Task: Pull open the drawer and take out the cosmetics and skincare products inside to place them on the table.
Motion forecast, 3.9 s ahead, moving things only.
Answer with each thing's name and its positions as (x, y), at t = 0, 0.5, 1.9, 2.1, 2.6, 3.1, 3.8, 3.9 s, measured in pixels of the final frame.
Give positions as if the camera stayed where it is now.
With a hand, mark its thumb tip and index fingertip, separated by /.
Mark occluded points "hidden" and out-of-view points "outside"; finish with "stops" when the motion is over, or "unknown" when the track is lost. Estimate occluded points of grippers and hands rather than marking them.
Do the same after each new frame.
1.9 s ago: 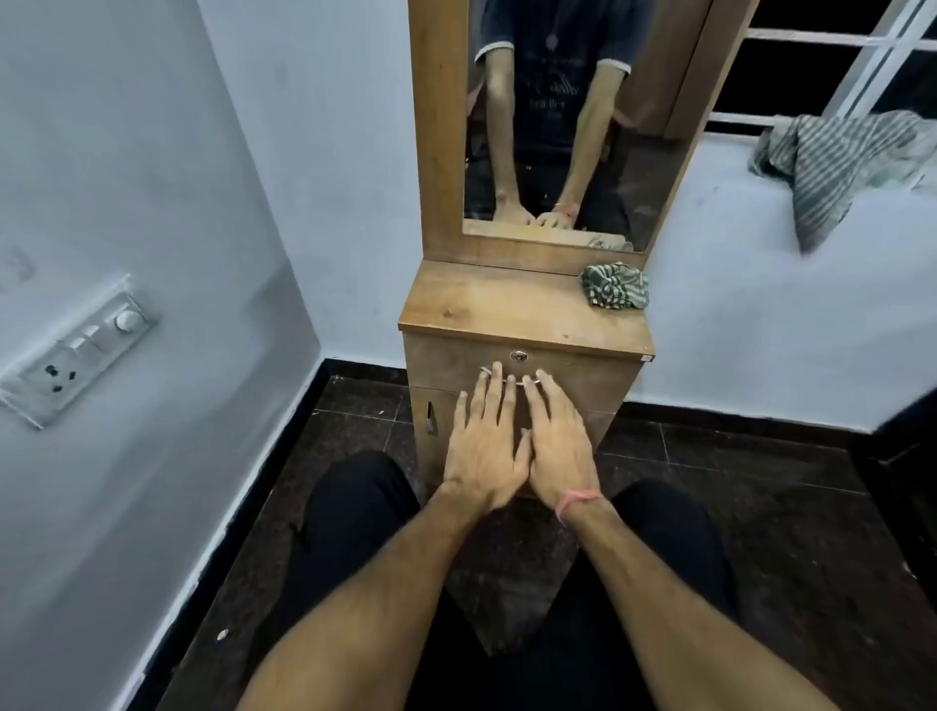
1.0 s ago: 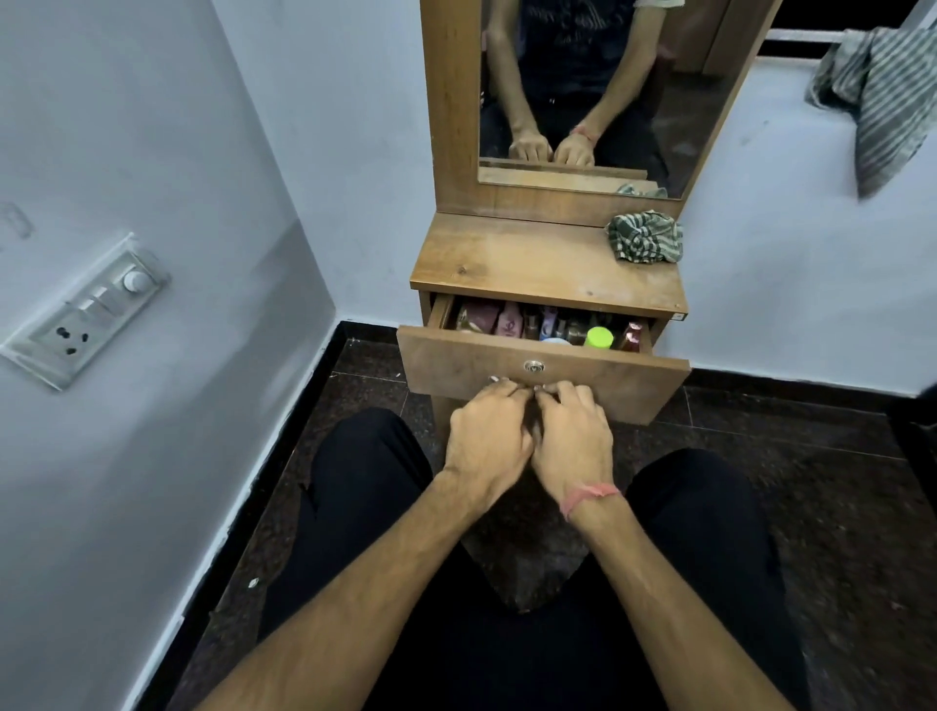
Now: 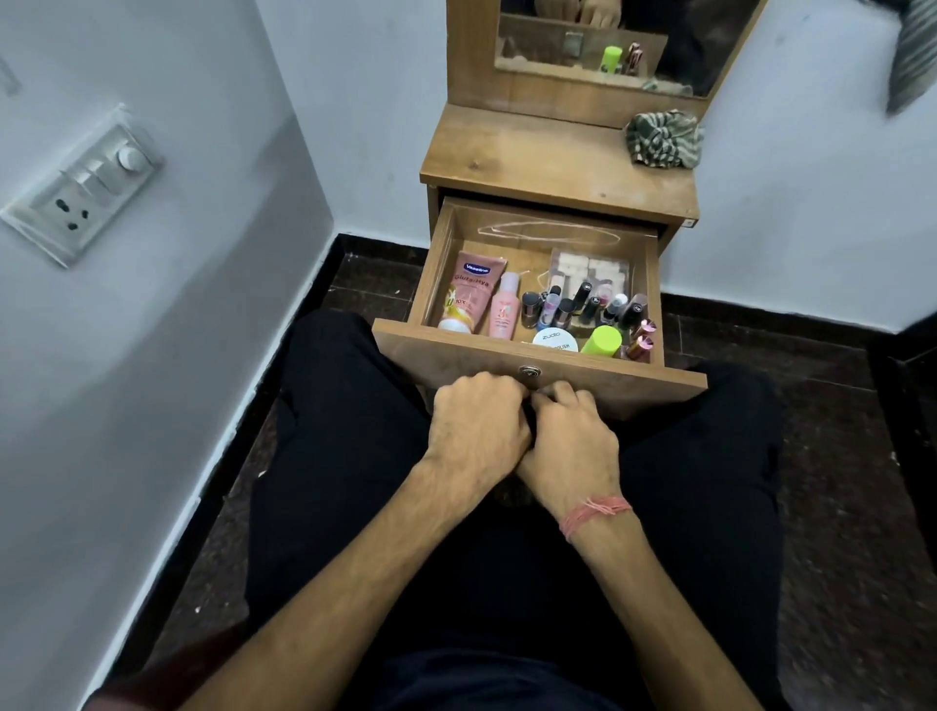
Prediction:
pink Vaseline tube: (470, 292) (470, 292) (471, 71) (471, 25) stops
pink bottle with white cap: (504, 306) (504, 306) (504, 306) (504, 306) (504, 306) (504, 306) (510, 293) (512, 288)
left hand: (513, 396)/(513, 401) (493, 329)/(502, 336) (492, 132)/(465, 112) (496, 70)/(470, 63) (482, 80)/(458, 75) (485, 103)/(432, 74) (513, 305)/(490, 292) (516, 304)/(487, 295)
right hand: (529, 429)/(528, 414) (506, 345)/(512, 343) (486, 165)/(498, 117) (495, 123)/(498, 64) (475, 140)/(487, 81) (483, 143)/(497, 79) (533, 245)/(538, 249) (534, 249)/(539, 254)

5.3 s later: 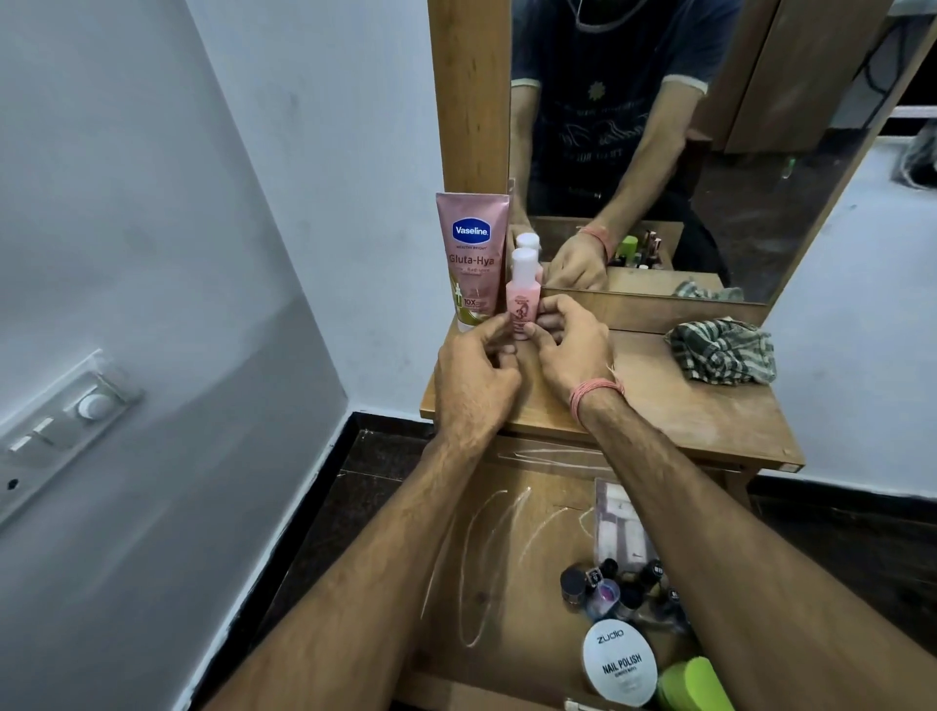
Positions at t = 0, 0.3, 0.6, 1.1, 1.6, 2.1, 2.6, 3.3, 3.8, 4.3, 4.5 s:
neon green bottle: (694, 686) (694, 686) (694, 686) (693, 688) (698, 672) (610, 368) (569, 309) stops
left hand: (506, 348)/(511, 308) (505, 351)/(507, 315) (528, 373)/(530, 350) (673, 672)/(682, 659) (671, 698)/(667, 608) (609, 418)/(608, 384) (564, 381)/(548, 327) (606, 393)/(559, 348) outside/(761, 692) outside/(752, 691) outside/(729, 690)
right hand: (529, 326)/(533, 313) (531, 334)/(535, 315) (564, 355)/(568, 337) outside/(693, 684) outside/(688, 642) (609, 432)/(615, 382) (559, 340)/(569, 316) (608, 397)/(622, 384) (819, 698)/(783, 673) (795, 689)/(813, 696) (772, 690)/(825, 702)

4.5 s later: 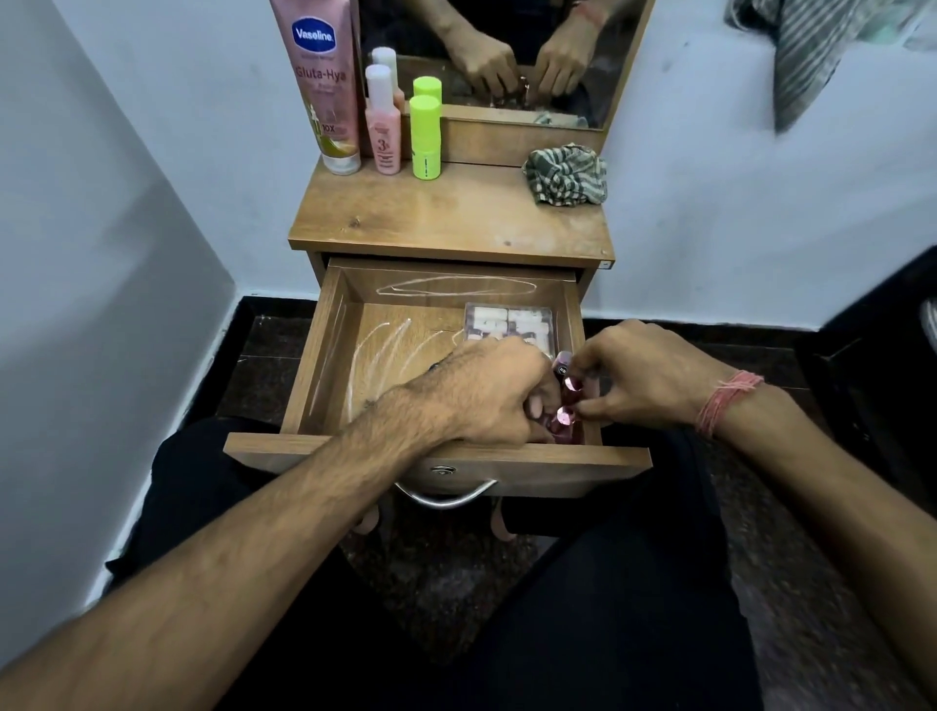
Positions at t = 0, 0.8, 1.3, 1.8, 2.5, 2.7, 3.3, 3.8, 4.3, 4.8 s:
pink perfume bottle: (561, 424) (447, 218) (441, 132) (454, 131) (456, 116) stops
clear perfume bottle with pink cap: (570, 388) (541, 243) (485, 145) (484, 141) (485, 131) stops
green nail polish bottle: (552, 383) (552, 383) (552, 383) (552, 383) (552, 383) (552, 383) (551, 384) (561, 387) (531, 168) (515, 149)
blue nail polish bottle: (531, 387) (531, 387) (531, 387) (531, 387) (531, 387) (531, 387) (531, 386) (533, 386) (485, 178) (485, 168)
left hand: (557, 428)/(545, 414) (445, 229)/(435, 187) (453, 129)/(438, 99) (462, 131)/(456, 98) (465, 146)/(441, 96) (504, 263)/(494, 258) (544, 379)/(545, 355) (537, 361)/(540, 344) (487, 154)/(487, 142) (482, 142)/(486, 133)
right hand: (571, 406)/(597, 399) (549, 257)/(559, 236) (489, 150)/(501, 147) (500, 134)/(501, 139) (508, 195)/(517, 186) (542, 299)/(551, 293) (555, 387)/(561, 362) (562, 384)/(573, 363) (537, 144)/(555, 136) (515, 125)/(523, 109)

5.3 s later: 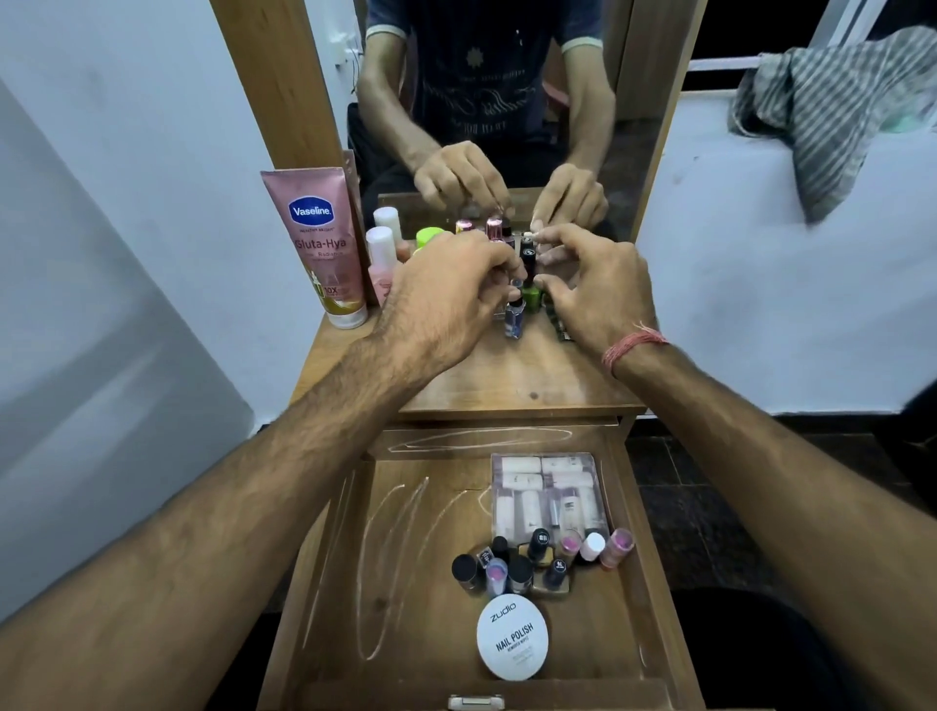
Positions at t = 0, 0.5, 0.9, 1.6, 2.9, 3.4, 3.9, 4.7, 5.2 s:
green nail polish bottle: (530, 286) hidden hidden (517, 309) hidden hidden hidden hidden hidden
blue nail polish bottle: (514, 314) (534, 301) stops
yellow nail polish with black cap: (539, 548) (539, 548) (539, 548) (539, 548) (471, 330) (474, 315) (487, 310) stops
dark nail polish with white cap: (591, 548) (591, 548) (591, 548) (588, 560) (518, 296) stops
left hand: (509, 281)/(517, 273) (540, 263)/(546, 252) (544, 255)/(543, 234) (544, 551)/(545, 510) (472, 301)/(470, 280) (473, 281)/(477, 265) (483, 272)/(492, 252) (570, 588)/(557, 524) (562, 578)/(557, 544)
right hand: (538, 277)/(538, 237) (526, 302)/(545, 287) (529, 295)/(542, 284) (575, 550)/(582, 522) (517, 289)/(523, 275) (508, 279)/(510, 265) (519, 284)/(518, 272) (612, 579)/(638, 559) (616, 549)/(619, 529)

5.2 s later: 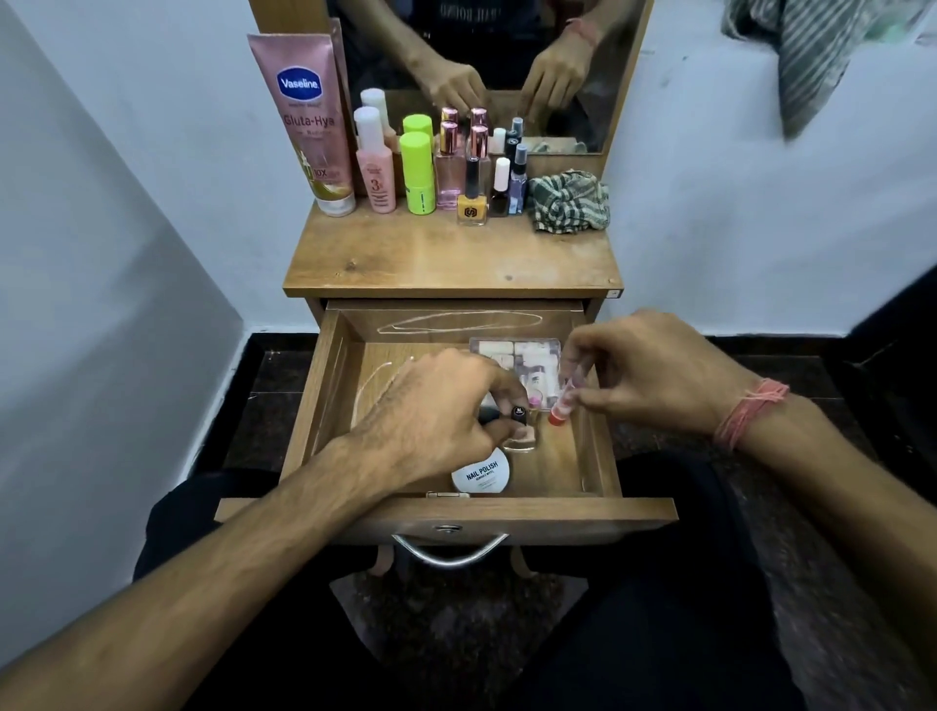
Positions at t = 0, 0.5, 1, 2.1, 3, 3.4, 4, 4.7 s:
beige nail polish with black cap: (518, 431) (465, 232) (442, 193) stops
pink lip balm with red base: (564, 403) (520, 219) (507, 201) stops
lip balm with yellow base: (534, 400) (534, 400) (534, 400) (534, 400) (528, 399) (500, 322) (436, 197) (430, 195)
slim dark nail polish bottle: (472, 402) (472, 402) (472, 402) (472, 402) (462, 353) (458, 330) (388, 197) (410, 202)
left hand: (524, 420)/(522, 396) (464, 221)/(453, 199) (445, 173)/(434, 151) (455, 320)/(451, 310) (480, 381)/(458, 366) (462, 313)/(452, 277) (387, 167)/(369, 131) (415, 171)/(398, 146)
right hand: (569, 395)/(573, 379) (523, 210)/(534, 196) (507, 181)/(507, 169) (526, 289)/(522, 276) (532, 398)/(527, 379) (510, 316)/(512, 298) (431, 191)/(439, 173) (437, 185)/(424, 154)

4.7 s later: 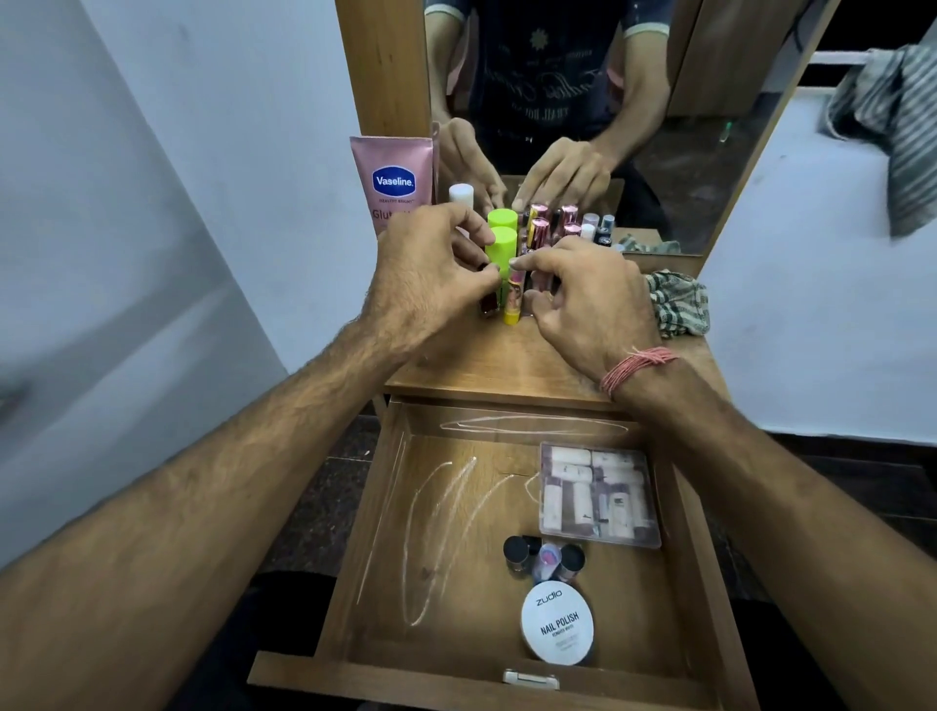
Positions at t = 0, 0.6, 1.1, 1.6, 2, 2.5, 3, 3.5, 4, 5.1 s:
brown nail polish with square black cap: hidden hidden hidden hidden (550, 518) (525, 364) (468, 292) (468, 300) (466, 302) hidden
nail polish with wide round black cap: (517, 556) (517, 556) (517, 556) (517, 556) (517, 556) (517, 556) (517, 556) (517, 556) (517, 557) (413, 290)
purple lip balm with blue base: (546, 561) (546, 561) (546, 561) (546, 561) (546, 561) (546, 561) (546, 561) (546, 561) (545, 563) (450, 283)
left hand: (502, 269)/(486, 244) (494, 313)/(491, 294) (506, 555)/(535, 520) (491, 531)/(527, 511) (519, 508)/(528, 479) (527, 384)/(522, 352) (468, 294)/(456, 280) (480, 314)/(460, 302) (496, 579)/(522, 530) (413, 287)/(402, 262)
right hand: (525, 286)/(513, 254) (552, 377)/(545, 361) (596, 550)/(566, 534) (575, 538)/(547, 503) (573, 528)/(561, 509) (532, 390)/(530, 378) (479, 356)/(483, 331) (501, 388)/(500, 369) (543, 588)/(551, 551) (448, 282)/(453, 255)

